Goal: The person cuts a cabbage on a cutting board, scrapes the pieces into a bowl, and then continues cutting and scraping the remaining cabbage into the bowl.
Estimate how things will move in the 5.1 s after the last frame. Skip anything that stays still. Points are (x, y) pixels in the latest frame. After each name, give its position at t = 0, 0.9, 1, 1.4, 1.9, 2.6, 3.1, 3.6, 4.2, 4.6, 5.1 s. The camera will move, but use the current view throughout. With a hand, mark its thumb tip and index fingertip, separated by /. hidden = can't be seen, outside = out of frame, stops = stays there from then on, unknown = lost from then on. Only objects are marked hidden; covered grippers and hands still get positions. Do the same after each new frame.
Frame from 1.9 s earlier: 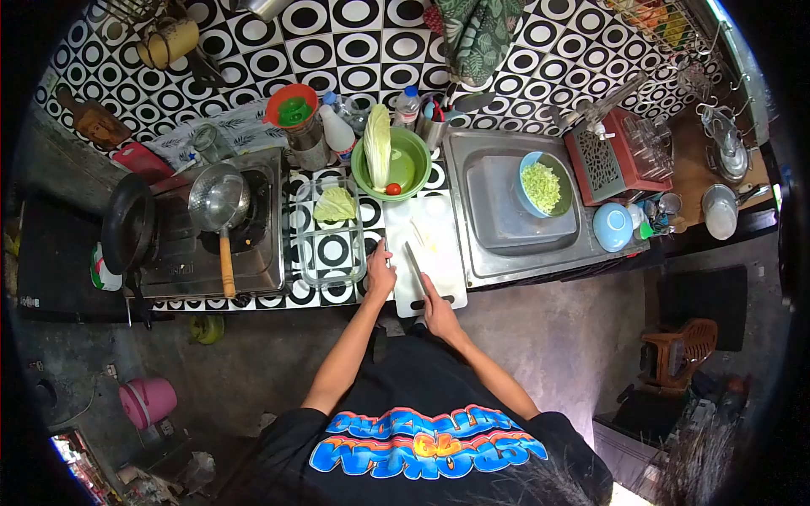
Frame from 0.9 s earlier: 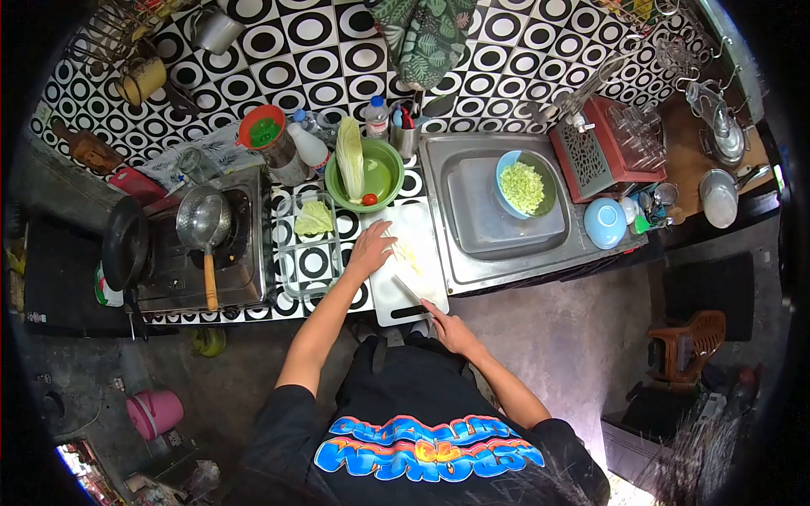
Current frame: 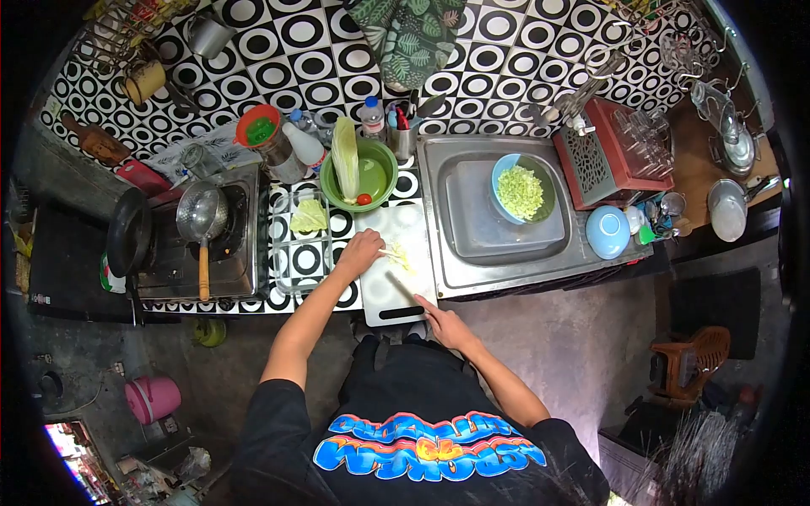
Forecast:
kitchen knife: (409, 293) (412, 282) (411, 281) (397, 279) (399, 279) (412, 296) (419, 278) (420, 294) (420, 277) (403, 263) (398, 261)
bunch of white cabbage strips: (391, 254) (381, 255) (382, 256) (380, 259) (377, 260) (380, 268) (374, 277) (374, 288) stops
left hand: (384, 255)/(382, 249) (372, 259)/(369, 254) (374, 260)/(372, 254) (375, 262)/(373, 256) (370, 263)/(368, 259) (375, 271)/(372, 267) (369, 281)/(367, 277) (367, 294)/(366, 290) (369, 292)/(370, 287) (367, 281)/(368, 273) (367, 290)/(367, 285)
right hand: (429, 317)/(419, 293) (425, 311)/(421, 284) (422, 309)/(419, 284) (408, 304)/(406, 280) (410, 305)/(409, 281) (433, 317)/(426, 298) (443, 290)/(435, 279) (447, 309)/(436, 296) (448, 290)/(436, 276) (427, 278)/(415, 264) (418, 274)/(406, 258)

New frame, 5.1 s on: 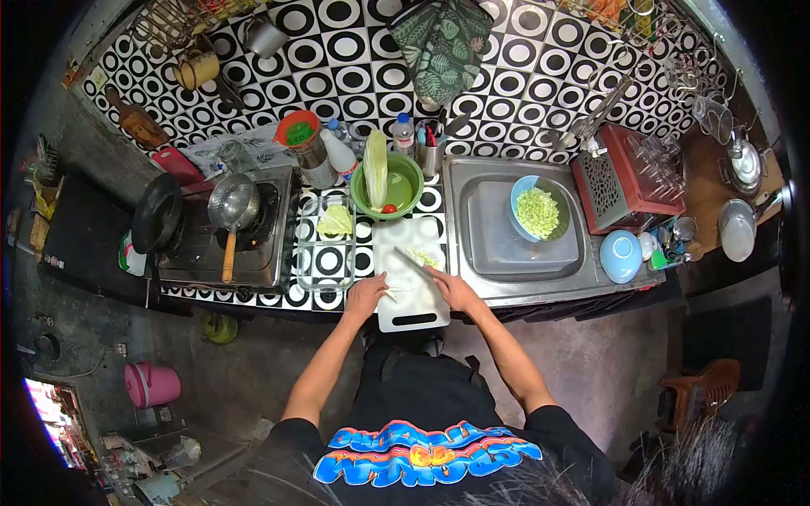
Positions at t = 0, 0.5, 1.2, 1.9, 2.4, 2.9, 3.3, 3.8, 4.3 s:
kitchen knife: (418, 267) (422, 260) (423, 258) (431, 273) (419, 279) (427, 281) (429, 283) (430, 285) (424, 291)
bunch of white cabbage strips: (392, 292) (399, 286) (388, 281) (389, 279) (390, 277) (396, 279) (415, 275) stops
left hand: (385, 293)/(385, 289) (395, 287)/(396, 283) (383, 288)/(386, 275) (385, 285)/(387, 271) (391, 287)/(389, 266) (396, 284)/(398, 278) (414, 286)/(417, 275) (415, 278)/(416, 275) (416, 277)/(417, 274)
right hand: (436, 281)/(425, 265) (438, 279)/(432, 263) (439, 278)/(435, 264) (442, 298)/(443, 282) (426, 307)/(428, 287) (436, 308)/(436, 289) (445, 308)/(441, 289) (444, 311)/(441, 290) (431, 319)/(431, 294)

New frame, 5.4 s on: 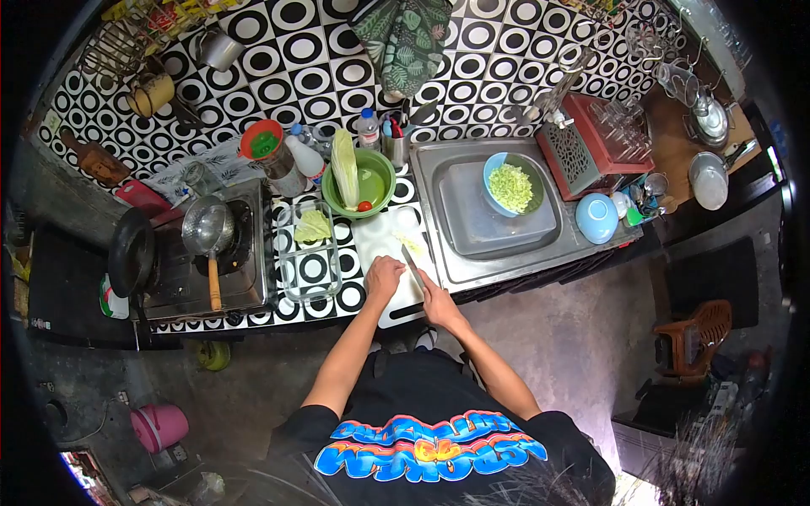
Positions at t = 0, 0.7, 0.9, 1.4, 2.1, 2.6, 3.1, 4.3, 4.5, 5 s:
kitchen knife: (414, 268) (394, 251) (402, 250) (404, 262) (397, 249) (398, 265) (392, 243) (389, 250) (395, 257) (386, 257)
right hand: (425, 288)/(420, 266) (408, 281)/(403, 257) (412, 276)/(408, 253) (413, 289)/(411, 266) (411, 273)/(406, 251) (408, 295)/(406, 268) (402, 270)/(400, 246) (403, 275)/(398, 249) (405, 281)/(402, 256) (398, 289)/(396, 263)

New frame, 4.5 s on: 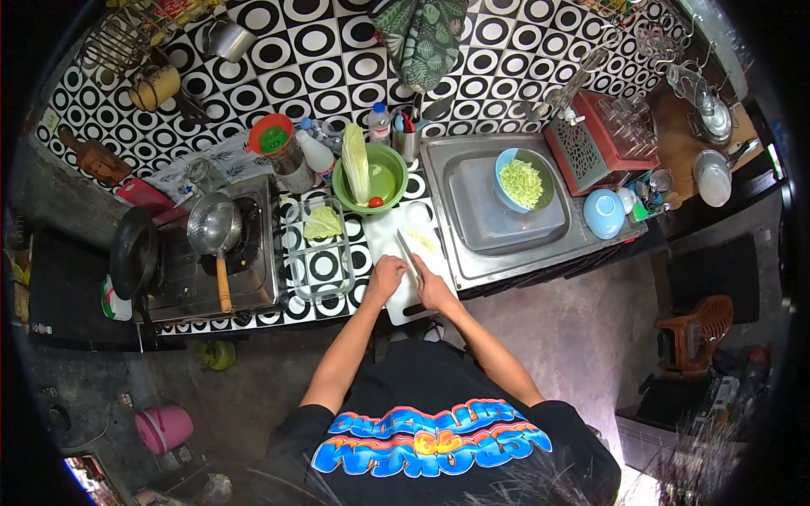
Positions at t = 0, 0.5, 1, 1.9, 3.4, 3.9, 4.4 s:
kitchen knife: (409, 253) (400, 254) (403, 253) (399, 241) (400, 246) (401, 255) (389, 244)
bunch of white cabbage strips: (409, 268) (407, 266) (404, 264) (402, 267) (398, 265) stops
right hand: (419, 278)/(416, 252) (412, 286)/(410, 260) (415, 279)/(412, 252) (410, 268)/(406, 242) (413, 274)/(407, 245) (412, 286)/(410, 257) (405, 273)/(399, 243)

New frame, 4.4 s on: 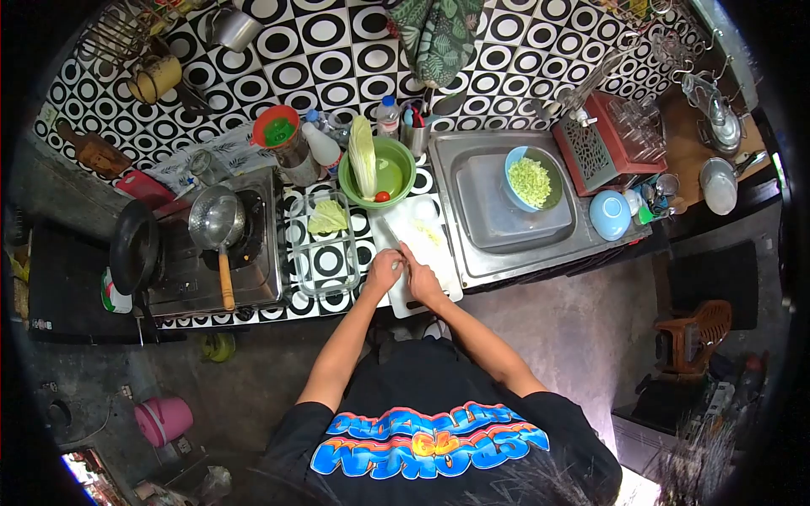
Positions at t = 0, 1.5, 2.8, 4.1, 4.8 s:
right hand: (411, 270)/(406, 240) (412, 283)/(411, 255) (403, 284)/(403, 254) stops

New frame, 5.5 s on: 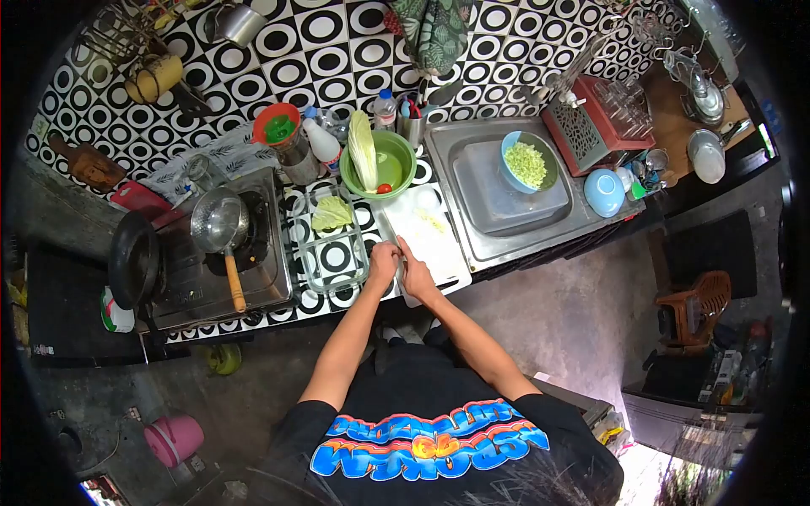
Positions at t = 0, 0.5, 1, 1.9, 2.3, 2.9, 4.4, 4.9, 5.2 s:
kitchen knife: (392, 234) (400, 240) (397, 244) (401, 245) (398, 247) (393, 244) (414, 273) (419, 256) (427, 257)
left hand: (395, 254)/(398, 254) (398, 257)/(399, 250) (393, 254)/(395, 254) (396, 254)/(395, 251) (393, 252)/(393, 252) (390, 251)/(391, 253) (399, 267)/(385, 237) (402, 266)/(382, 241) (403, 251)/(379, 242)
right hand: (406, 266)/(401, 235) (412, 271)/(407, 237) (405, 278)/(404, 244) (409, 266)/(410, 267) (406, 267)/(409, 271) (402, 264)/(407, 266) (433, 296)/(431, 286) (440, 273)/(438, 263) (446, 276)/(444, 268)

